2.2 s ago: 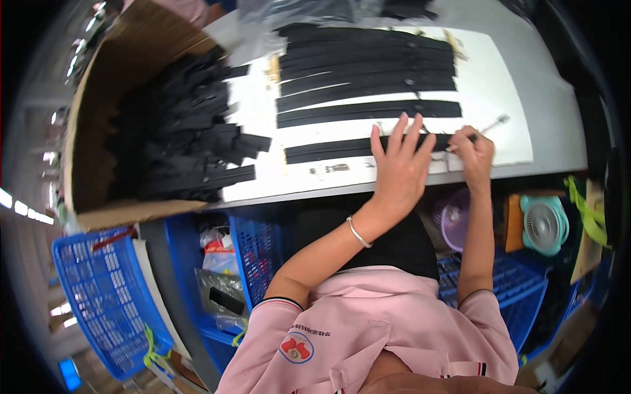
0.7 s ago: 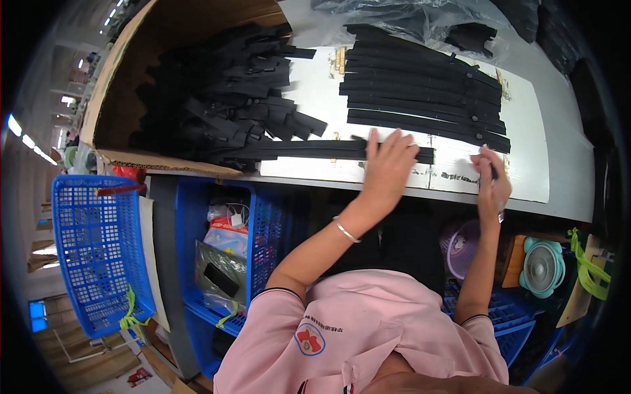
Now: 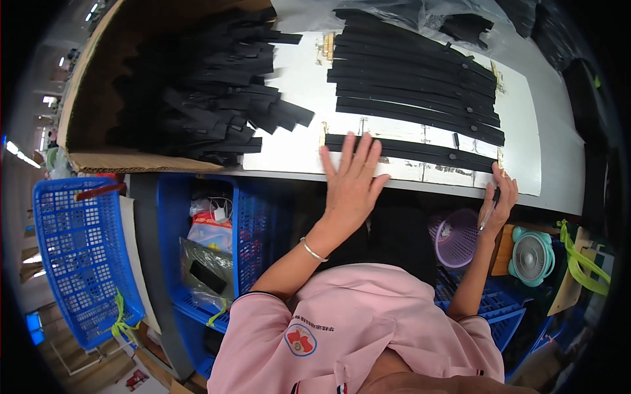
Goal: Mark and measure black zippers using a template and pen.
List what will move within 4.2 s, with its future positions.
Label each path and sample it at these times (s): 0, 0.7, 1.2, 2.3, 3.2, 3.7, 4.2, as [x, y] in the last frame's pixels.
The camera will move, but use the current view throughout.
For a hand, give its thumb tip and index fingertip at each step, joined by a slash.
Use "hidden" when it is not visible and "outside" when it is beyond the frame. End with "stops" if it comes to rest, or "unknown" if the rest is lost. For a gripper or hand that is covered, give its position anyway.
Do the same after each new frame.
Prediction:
pen with black grip: [492, 202] [423, 142] [401, 137] [461, 148] [454, 152] [504, 162] [499, 155]
left hand: [384, 177]/[378, 144] [369, 175]/[355, 142] [372, 176]/[357, 142] [366, 174]/[353, 142] [411, 173]/[414, 155] [408, 172]/[413, 155] [457, 168]/[462, 157]
right hand: [490, 182]/[496, 172] [396, 134]/[391, 131] [372, 136]/[376, 141] [437, 138]/[434, 143] [431, 147]/[430, 154] [481, 152]/[472, 156] [483, 146]/[476, 150]

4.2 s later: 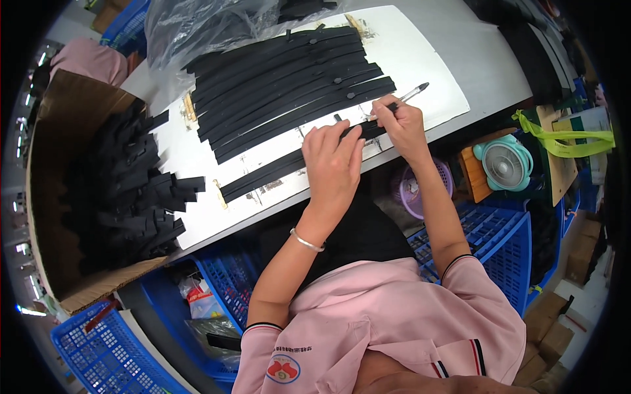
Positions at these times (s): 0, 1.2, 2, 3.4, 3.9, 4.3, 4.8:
pen with black grip: [398, 101] [416, 109] [416, 99] [139, 182] [123, 215] [150, 220] [161, 190]
black zipper: [306, 114] [290, 102] hidden hidden hidden hidden hidden
black zipper: [310, 156] [293, 110] [264, 68] stops
batch of black zippers: [284, 77] [281, 74] [261, 47] stops
left hand: [356, 144]/[354, 131] [333, 98]/[338, 70] [209, 196]/[205, 160] [152, 221]/[141, 241] [161, 219]/[148, 242] [183, 210]/[166, 235] [208, 224]/[178, 243]
right hand: [375, 104]/[372, 112] [388, 112]/[386, 123] [390, 103]/[387, 113] [128, 194]/[123, 182] [123, 235]/[117, 205] [158, 236]/[138, 223] [159, 210]/[136, 187]

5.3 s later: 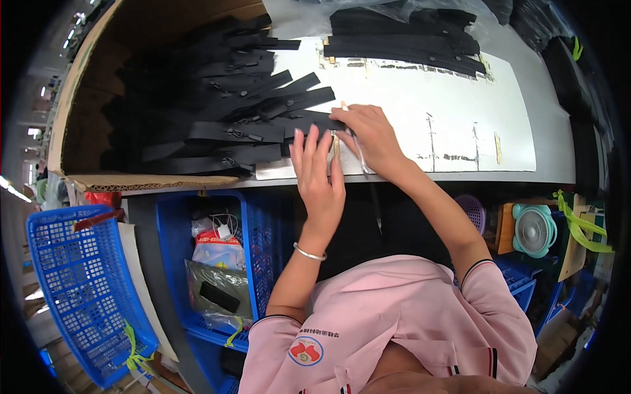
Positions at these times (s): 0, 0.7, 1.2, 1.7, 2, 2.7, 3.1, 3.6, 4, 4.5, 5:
pen with black grip: [355, 140] [441, 158] [484, 179] [493, 181] [497, 176] [407, 134] [407, 136] [441, 135] [458, 132] [457, 135] [474, 141]
black zipper: [268, 129] [356, 128] [407, 136] [412, 142] [418, 142] [420, 141] [417, 142] stops
left hand: [331, 157]/[327, 136] [374, 132]/[383, 116] [413, 172]/[409, 139] [381, 181]/[354, 143] [382, 181]/[357, 143] [388, 181]/[361, 143] [387, 181]/[360, 143] [384, 180]/[358, 144] [398, 184]/[371, 141] [426, 181]/[417, 149] [420, 179]/[416, 148]
right hand: [341, 133]/[334, 115] [437, 140]/[433, 135] [476, 159]/[482, 151] [491, 158]/[492, 150] [490, 151]/[490, 138] [381, 134]/[380, 133] [380, 140]/[384, 147] [408, 136]/[406, 143] [437, 128]/[434, 134] [435, 133]/[433, 140] [453, 140]/[448, 146]

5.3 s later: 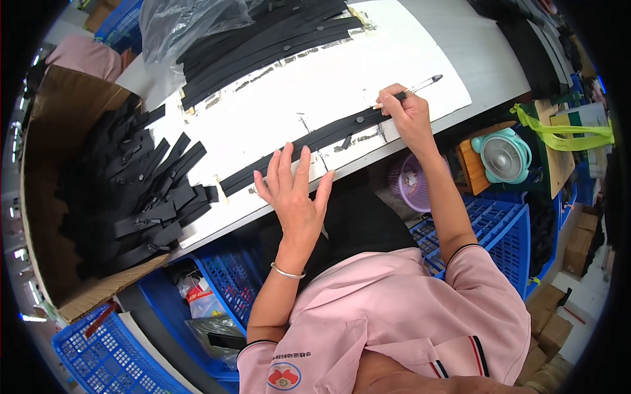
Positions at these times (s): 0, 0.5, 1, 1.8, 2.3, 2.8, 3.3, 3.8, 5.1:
pen with black grip: [409, 92] [393, 96] [393, 92] [428, 67] [437, 67] [392, 126] [286, 54] [239, 147] [401, 151]
black zipper: [310, 143] [305, 146] [304, 141] [315, 117] [315, 117] [305, 129] [247, 48] [265, 50] [265, 50]
black zipper: hidden hidden hidden hidden hidden hidden hidden [182, 168] [291, 153]
left hand: [327, 174]/[308, 149] [366, 126]/[364, 119] [364, 124]/[363, 117] [224, 327]/[213, 336] [227, 330]/[224, 339] [227, 332]/[223, 346] [221, 302]/[203, 307] [239, 216]/[215, 209] [324, 174]/[312, 146]
right hand: [381, 93]/[377, 101] [370, 98]/[371, 104] [373, 100]/[371, 106] [407, 65]/[400, 69] [413, 61]/[401, 56] [370, 116]/[367, 100] [272, 58]/[269, 47] [216, 142]/[202, 142] [390, 128]/[383, 121]

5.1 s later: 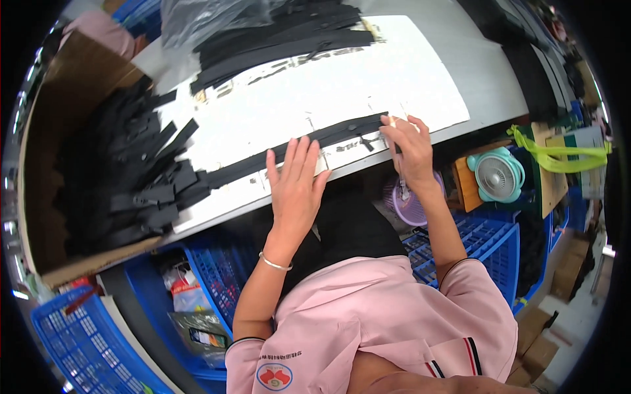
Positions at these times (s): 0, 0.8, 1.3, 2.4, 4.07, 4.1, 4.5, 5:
pen with black grip: [398, 158] [426, 143] [305, 132] [293, 146] [348, 123] [348, 124] [363, 130] [402, 158]
black zipper: [294, 150] [314, 144] [308, 146] [305, 146] [315, 143] stops
left hand: [323, 173]/[314, 144] [287, 193]/[252, 167] [288, 191]/[252, 167] [290, 191]/[255, 168] [333, 183]/[309, 151] [333, 183]/[309, 150] [331, 183]/[308, 151] [326, 182]/[304, 150]
right hand: [390, 135]/[384, 128] [414, 123]/[411, 114] [274, 142]/[275, 142] [269, 162]/[275, 163] [323, 133]/[328, 136] [324, 134]/[328, 138] [334, 137]/[332, 139] [388, 138]/[388, 121]

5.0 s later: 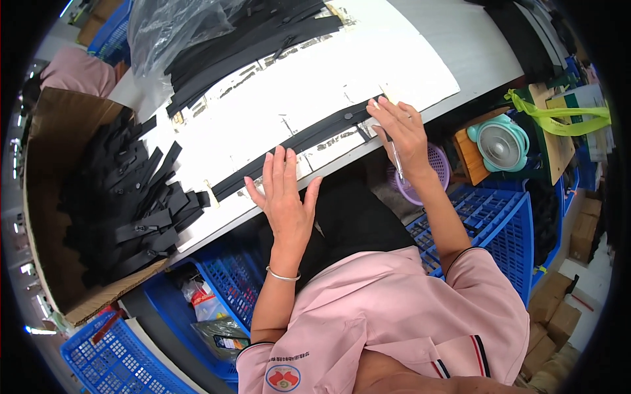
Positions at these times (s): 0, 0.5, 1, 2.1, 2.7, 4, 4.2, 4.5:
pen with black grip: [393, 146] [391, 143] [398, 137] [388, 92] [417, 71] [406, 88] stops
black zipper: [301, 143] [298, 144] [300, 145] [291, 149] [291, 136] [280, 95] stops
black zipper: hidden hidden hidden hidden hidden [155, 210] [146, 212] [141, 202]
left hand: [318, 181]/[290, 153] [362, 131]/[350, 107] [351, 123]/[346, 116] [356, 123]/[350, 117] [367, 121]/[344, 103] [188, 196]/[183, 195] [172, 189]/[168, 186] [170, 180]/[166, 173]
right hand: [377, 125]/[372, 108] [376, 124]/[373, 108] [377, 117]/[374, 101] [365, 105]/[365, 108] [395, 75]/[390, 78] [375, 89]/[370, 93] stops

